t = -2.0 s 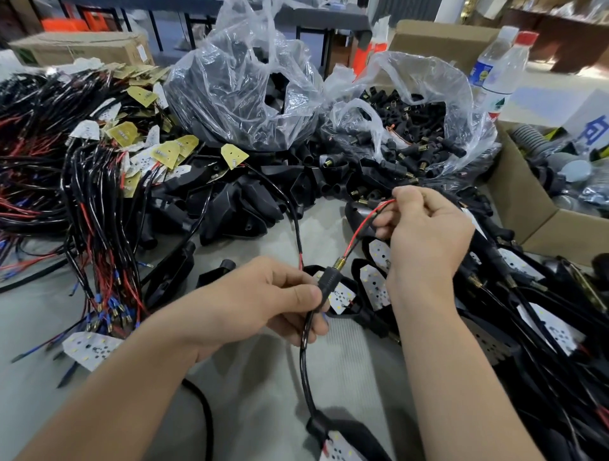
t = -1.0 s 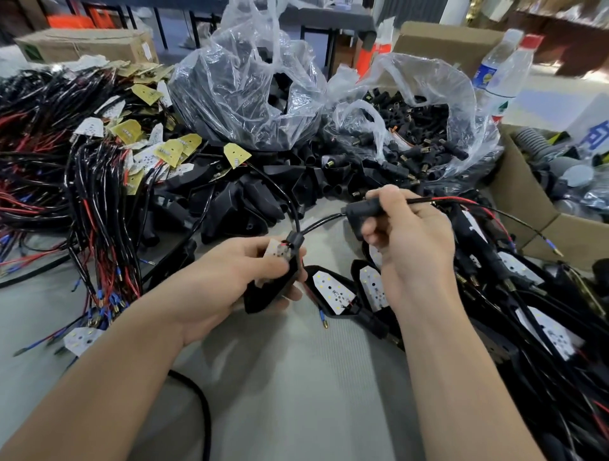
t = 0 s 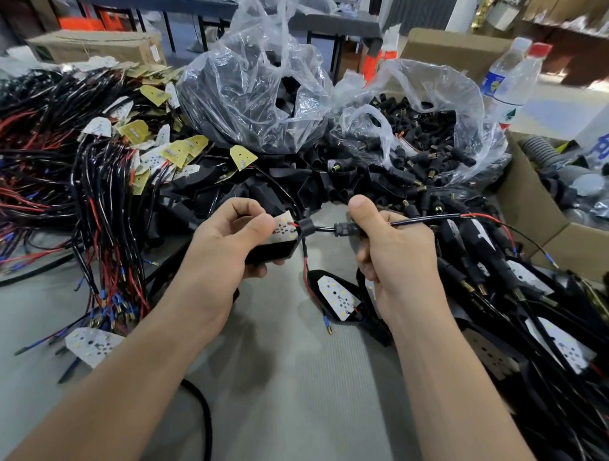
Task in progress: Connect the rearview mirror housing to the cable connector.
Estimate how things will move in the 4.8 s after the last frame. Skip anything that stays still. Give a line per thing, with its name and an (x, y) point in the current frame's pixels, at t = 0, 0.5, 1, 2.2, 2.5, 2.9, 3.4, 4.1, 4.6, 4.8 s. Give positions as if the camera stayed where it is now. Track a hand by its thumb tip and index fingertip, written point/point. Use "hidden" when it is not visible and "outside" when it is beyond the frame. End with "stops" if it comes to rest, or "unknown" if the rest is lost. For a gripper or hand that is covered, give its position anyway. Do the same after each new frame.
black mirror housing with white LED board and cable: (271, 241) (266, 238) (258, 245) (264, 253) (264, 266) (260, 254) (262, 256) (274, 238) (271, 232) (285, 228)
black cable connector with brass tip: (350, 229) (330, 221) (313, 231) (316, 239) (315, 260) (306, 242) (298, 242) (322, 223) (320, 225) (335, 221)
left hand: (269, 222)/(268, 225) (257, 220)/(254, 224) (258, 217)/(264, 227) (257, 211)/(260, 228) (259, 222)/(265, 240) (253, 216)/(263, 233) (251, 214)/(259, 232) (267, 208)/(264, 233) (275, 202)/(279, 221) (275, 223)/(293, 208)
right hand: (351, 198)/(355, 232) (327, 232)/(318, 218) (315, 215)/(313, 241) (317, 218)/(321, 266) (309, 240)/(326, 283) (298, 222)/(305, 264) (287, 223)/(286, 264) (319, 208)/(310, 242) (321, 205)/(309, 241) (336, 202)/(327, 238)

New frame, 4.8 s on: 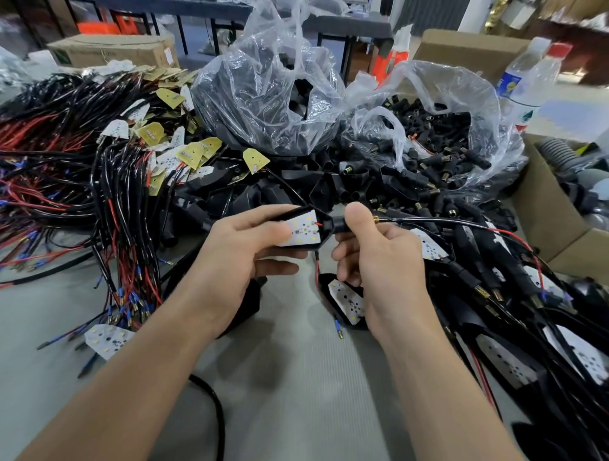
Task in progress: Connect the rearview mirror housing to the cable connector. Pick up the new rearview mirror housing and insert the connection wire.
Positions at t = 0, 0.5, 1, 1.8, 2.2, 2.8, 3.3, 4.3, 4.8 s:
black mirror housing with white LED board and cable: (297, 230) (294, 240) (279, 222) (389, 233) (386, 232) hidden hidden hidden hidden
black cable connector with brass tip: (347, 223) (344, 228) (331, 216) hidden hidden hidden hidden hidden hidden
white and yellow LED board with black and red wire: (303, 200) (303, 200) (303, 200) (303, 200) (303, 205) (364, 152) (380, 183) (398, 181) (405, 193)
black mirror housing shell: (245, 302) (245, 302) (245, 302) hidden hidden hidden hidden (241, 299) (285, 251)
left hand: (288, 225)/(305, 211) (296, 249)/(306, 221) (272, 223)/(281, 219) (291, 253)/(300, 232) (272, 255)/(268, 214) (289, 232)/(291, 219) (306, 263)/(313, 267) (236, 297)/(238, 282) (274, 245)/(280, 217)
right hand: (349, 205)/(339, 241) (342, 214)/(329, 243) (391, 194)/(389, 243) (414, 270)/(396, 232) (320, 239)/(318, 227) (345, 187)/(353, 173) (356, 204)/(353, 195) (383, 202)/(371, 207) (372, 214)/(383, 198)

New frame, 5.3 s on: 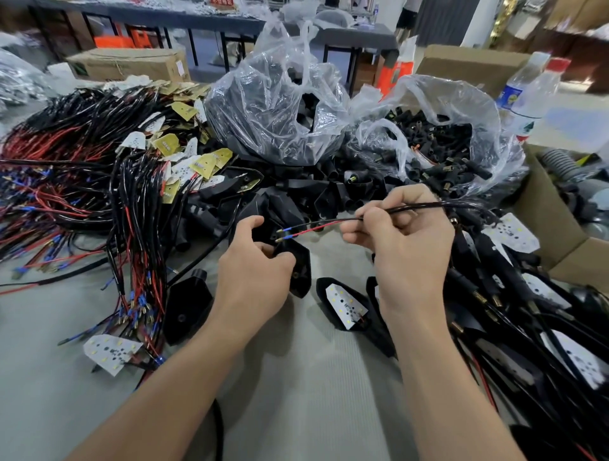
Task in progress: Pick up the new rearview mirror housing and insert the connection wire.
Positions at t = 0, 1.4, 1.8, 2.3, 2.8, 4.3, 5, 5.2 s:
white and yellow LED board with black and red wire: (409, 207) (431, 215) (420, 213) (428, 214) (421, 217) (423, 221) (400, 229) (391, 230)
black mirror housing shell: (293, 266) (311, 239) (318, 243) (317, 237) (315, 239) (332, 239) (315, 231) (330, 241)
left hand: (285, 253)/(267, 213) (297, 238)/(294, 234) (308, 253)/(301, 226) (309, 241)/(297, 221) (305, 244)/(298, 221) (308, 244)/(309, 225) (276, 229)/(292, 221) (285, 231)/(307, 221)
right hand: (368, 217)/(381, 205) (391, 222)/(396, 209) (374, 227)/(374, 216) (379, 223)/(371, 219) (363, 227)/(361, 217) (376, 216)/(381, 207) (335, 231)/(330, 219) (329, 231)/(322, 221)

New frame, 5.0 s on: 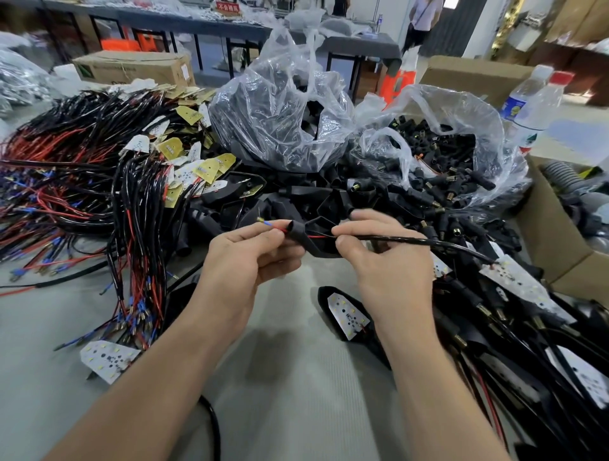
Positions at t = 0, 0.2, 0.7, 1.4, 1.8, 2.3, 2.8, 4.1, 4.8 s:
white and yellow LED board with black and red wire: (404, 240) (395, 240) (371, 241) (300, 195) (326, 221) (367, 198) (326, 213) (319, 230) (304, 250)
black mirror housing shell: (319, 240) (333, 250) (308, 245) (368, 214) (413, 200) (369, 213) (334, 234) (329, 248) (298, 263)
left hand: (279, 236)/(296, 229) (288, 239)/(311, 230) (266, 223)/(279, 224) (192, 202)/(203, 199) (238, 228)/(244, 227) (297, 242)/(290, 206) (309, 231)/(314, 209) (315, 236)/(322, 205) (303, 233)/(302, 227)
right hand: (339, 240)/(334, 227) (333, 240)/(326, 229) (309, 251)/(303, 212) (365, 228)/(366, 218) (423, 202)/(419, 200) (366, 238)/(357, 211) (332, 261)/(319, 232) (316, 251)/(306, 251) (318, 242)/(295, 257)

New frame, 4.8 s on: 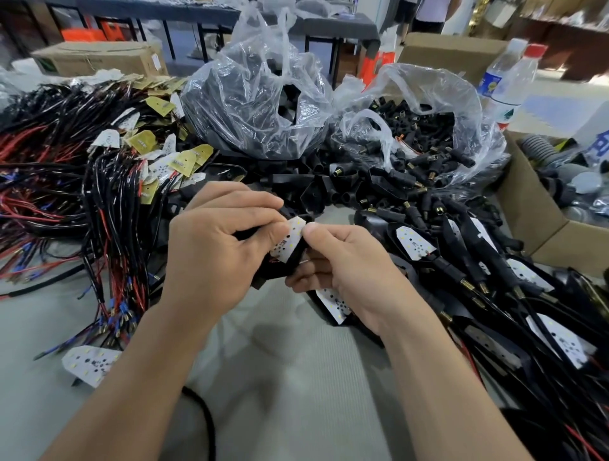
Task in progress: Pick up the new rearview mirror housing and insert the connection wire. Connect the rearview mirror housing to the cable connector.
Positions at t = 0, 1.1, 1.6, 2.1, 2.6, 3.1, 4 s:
white and yellow LED board with black and red wire: (288, 239) (332, 225) (338, 218) (324, 216) (321, 233) (260, 271) (275, 229)
black mirror housing shell: (284, 252) (334, 223) (344, 216) (368, 250) (396, 290) (430, 339) (329, 302)
left hand: (286, 221)/(284, 215) (289, 243)/(301, 220) (288, 229)/(287, 211) (273, 228)/(284, 224) (243, 202)/(251, 239) (246, 206)/(227, 252) (273, 217)/(282, 222)
right hand: (302, 229)/(280, 246) (347, 217)/(337, 206) (352, 214)/(353, 207) (339, 225)/(330, 181) (318, 234)/(289, 222) (234, 269)/(235, 253) (274, 245)/(278, 266)

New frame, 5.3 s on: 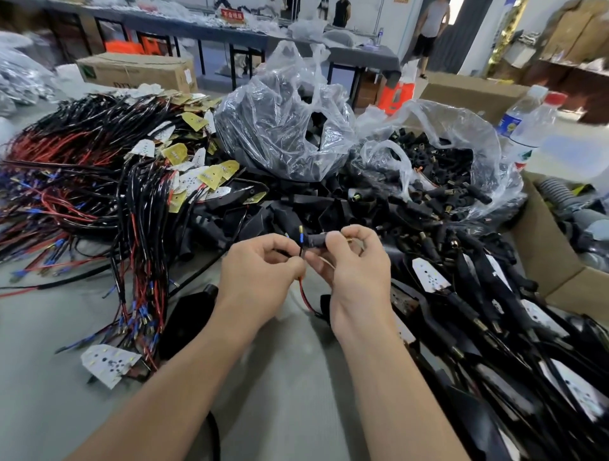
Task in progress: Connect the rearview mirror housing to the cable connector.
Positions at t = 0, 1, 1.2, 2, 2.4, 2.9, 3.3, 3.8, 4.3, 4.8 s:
white and yellow LED board with black and red wire: (310, 306) (341, 323) (340, 326) (338, 328) (343, 305) (336, 321) (340, 323) (330, 304) (326, 304) (320, 305)
black cable connector with brass tip: (322, 240) (332, 252) (327, 247) (296, 233) (298, 256) (293, 254) (290, 260) (301, 261) (291, 249) (291, 247)
left hand: (303, 266)/(309, 250) (326, 269)/(322, 244) (328, 268)/(327, 257) (306, 251)/(308, 257) (310, 263)/(309, 262) (261, 226)/(305, 244) (244, 210)/(285, 239) (285, 235)/(306, 239) (270, 229)/(288, 235) (266, 228)/(286, 234)
right hand: (329, 240)/(340, 234) (335, 248)/(341, 240) (320, 250)/(321, 243) (309, 258)/(315, 270) (323, 251)/(314, 262) (319, 252)/(308, 255) (304, 266)/(302, 255) (338, 229)/(328, 223) (331, 254)/(326, 250) (341, 257)/(333, 265)

